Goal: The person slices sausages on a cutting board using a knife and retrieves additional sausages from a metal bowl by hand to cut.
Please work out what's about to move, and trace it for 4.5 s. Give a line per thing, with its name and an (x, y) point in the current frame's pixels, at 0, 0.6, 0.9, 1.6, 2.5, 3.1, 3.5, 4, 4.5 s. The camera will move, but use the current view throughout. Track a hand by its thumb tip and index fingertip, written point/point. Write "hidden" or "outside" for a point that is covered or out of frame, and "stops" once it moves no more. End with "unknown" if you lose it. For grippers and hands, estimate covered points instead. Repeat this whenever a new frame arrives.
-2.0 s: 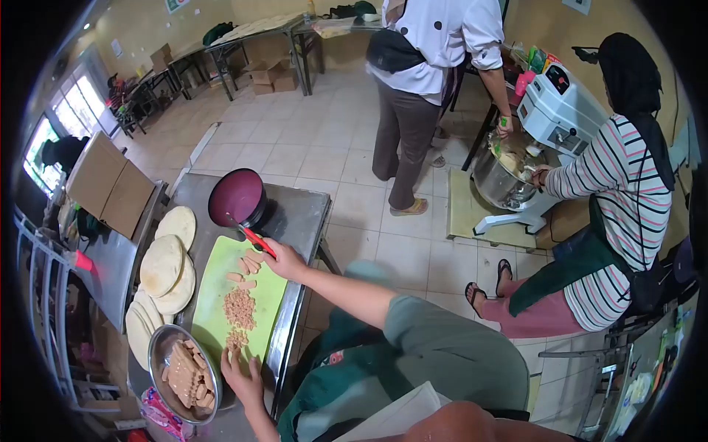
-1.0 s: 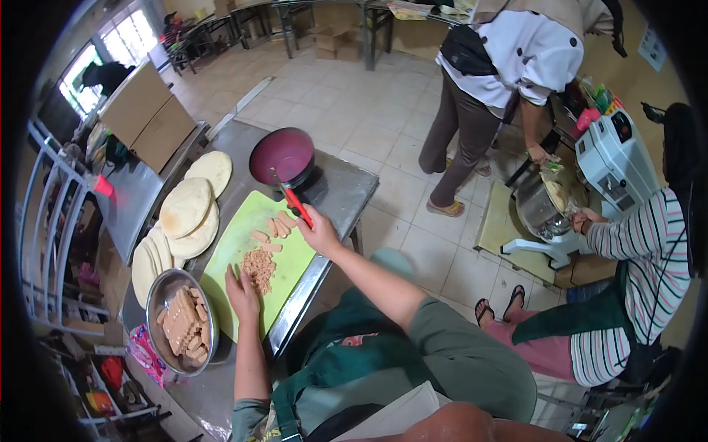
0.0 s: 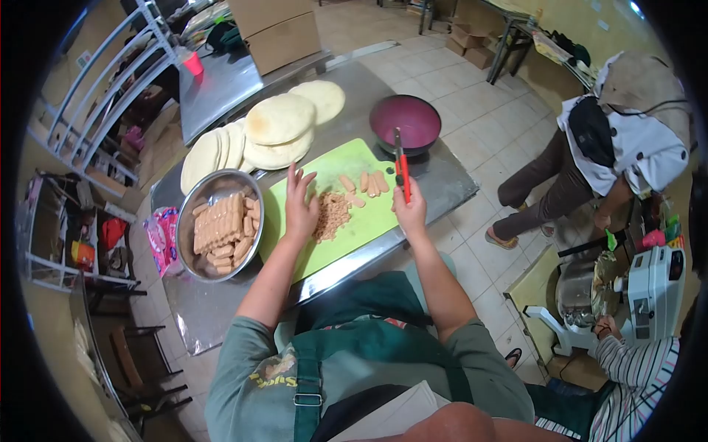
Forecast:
red utility knife: (403, 166) (403, 164) (402, 164) (403, 163) (335, 255) (324, 246) (328, 254) (322, 252) (317, 244)
sausage piece: (347, 183) hidden hidden (296, 190) (299, 238) stops
left hand: (308, 198)/(314, 174) (386, 188)/(378, 176) (381, 191)/(380, 172) (308, 186)/(288, 172) (295, 249)/(289, 239) (289, 245)/(290, 240) (288, 243)/(289, 236) (291, 245)/(291, 239) (294, 248)/(294, 242)
right hand: (395, 189)/(399, 176) (396, 188)/(400, 175) (396, 189)/(401, 175) (396, 188)/(399, 174) (352, 271)/(345, 253) (340, 263)/(336, 243) (347, 268)/(340, 249) (338, 268)/(334, 250) (333, 265)/(330, 244)

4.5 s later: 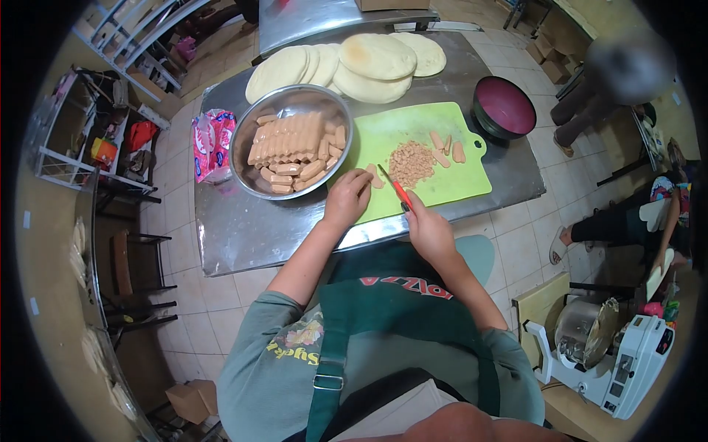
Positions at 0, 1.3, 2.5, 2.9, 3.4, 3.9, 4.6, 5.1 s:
red utility knife: (398, 190) (402, 208) (401, 209) (399, 199) (387, 193) (394, 205) (413, 219) (489, 167)
left hand: (369, 187)/(371, 180) (369, 191)/(373, 185) (368, 191)/(371, 186) (368, 191)/(370, 187) (369, 190)/(370, 186) (369, 191)/(370, 185) (370, 187)/(371, 182) (445, 155)/(440, 150)
right hand: (409, 215)/(410, 194) (419, 239)/(410, 213) (419, 239)/(407, 214) (416, 227)/(404, 201) (407, 219)/(388, 193) (415, 237)/(399, 207) (432, 230)/(420, 217) (487, 190)/(494, 171)

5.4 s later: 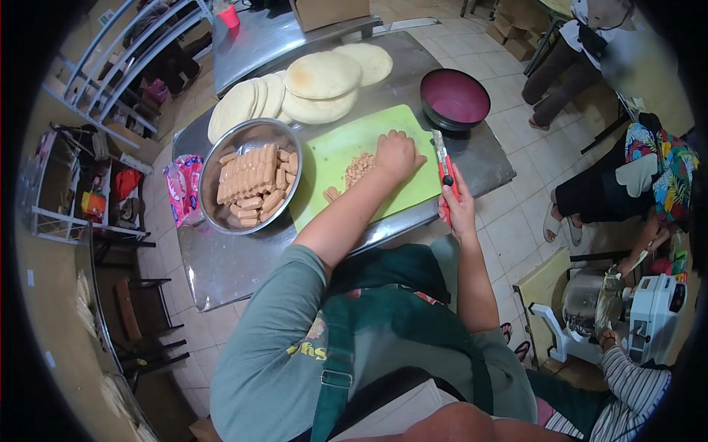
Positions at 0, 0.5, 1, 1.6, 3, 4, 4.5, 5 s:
red utility knife: (445, 165) (450, 165) (442, 163) (351, 165) (343, 220) (360, 221) (340, 219) (356, 228)
sausage piece: (400, 158) (377, 166) (352, 175) (314, 221) (324, 213) stops
left hand: (421, 159)/(407, 151) (423, 157)/(419, 154) (346, 174)/(350, 165) (310, 224)/(309, 215) (320, 228)/(325, 218) stops
right hand: (444, 186)/(451, 165) (448, 185)/(456, 165) (440, 184)/(446, 163) (371, 179)/(364, 147) (365, 242)/(353, 219) (384, 243)/(370, 217) (363, 238)/(346, 216) (383, 253)/(367, 228)

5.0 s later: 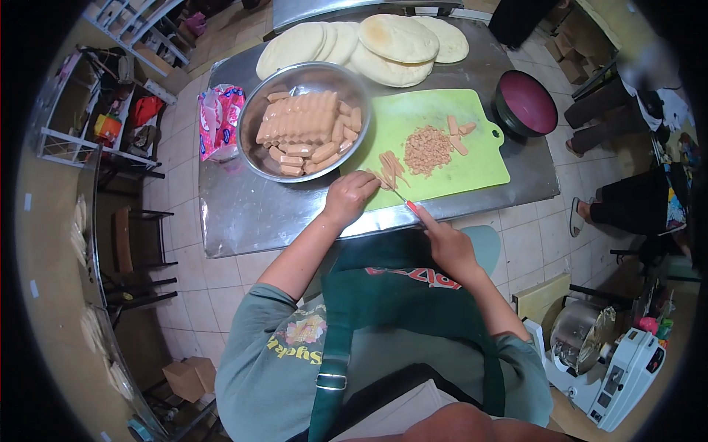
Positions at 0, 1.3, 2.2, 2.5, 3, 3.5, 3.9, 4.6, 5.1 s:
red utility knife: (408, 203) (408, 207) (457, 198) (452, 197) (420, 186) (423, 179) (412, 170) (410, 173) (412, 183)
sausage piece: (383, 179) (383, 179) (387, 181) (386, 176) (383, 169) (385, 164) stops
left hand: (370, 191)/(378, 182) (369, 190)/(377, 183) (393, 187)/(395, 173) (392, 183)/(389, 171) (391, 173)/(386, 157) (390, 172)/(389, 160) stops
right hand: (429, 235)/(421, 206) (428, 237)/(421, 209) (471, 225)/(470, 196) (462, 223)/(461, 194) (431, 214)/(431, 186) (432, 205)/(433, 177) (421, 199)/(422, 170) (422, 207)/(416, 175) (426, 218)/(420, 186)

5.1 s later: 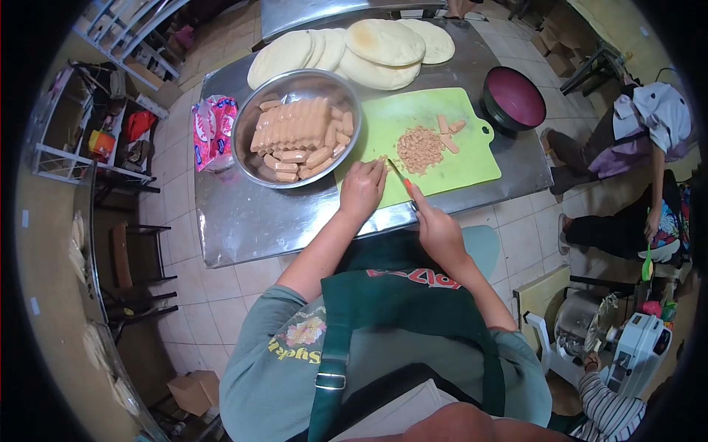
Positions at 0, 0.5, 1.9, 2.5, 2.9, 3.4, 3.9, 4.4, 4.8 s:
red utility knife: (406, 182) (410, 199) (407, 200) (403, 199) (391, 185) (406, 198) (402, 199) (393, 189) (390, 187)
left hand: (385, 172)/(383, 165) (384, 173)/(382, 163) (380, 179)/(378, 174) (379, 180)/(376, 175) (378, 181)/(375, 178) stops
right hand: (422, 217)/(414, 185) (428, 233)/(419, 203) (425, 233)/(415, 204) (422, 232)/(408, 202) (406, 216)/(398, 186) (420, 230)/(415, 200) (418, 230)/(408, 200) (412, 219)/(402, 189) (407, 217)/(396, 188)

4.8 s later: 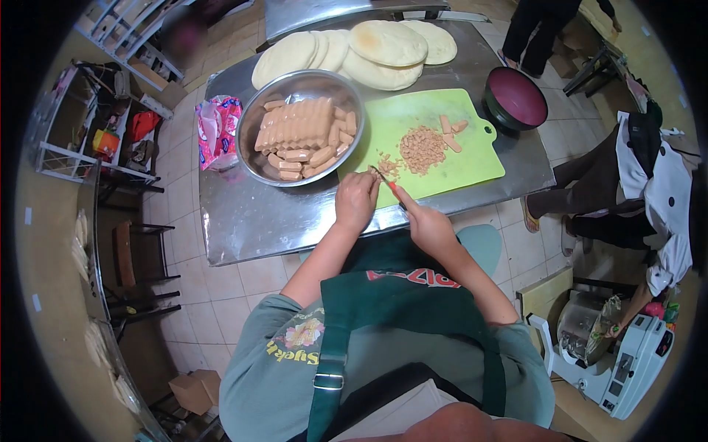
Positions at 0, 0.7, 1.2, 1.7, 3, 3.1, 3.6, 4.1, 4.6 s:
red utility knife: (393, 186) (394, 189) (401, 200) (392, 191) (386, 191) (393, 200) (389, 193) (398, 207) (382, 190)
right hand: (409, 216)/(399, 187) (417, 221)/(401, 190) (421, 231)/(408, 203) (413, 218)/(399, 192) (409, 226)/(391, 192) (416, 234)/(398, 201) (410, 223)/(397, 193) (420, 241)/(403, 212) (406, 222)/(390, 192)

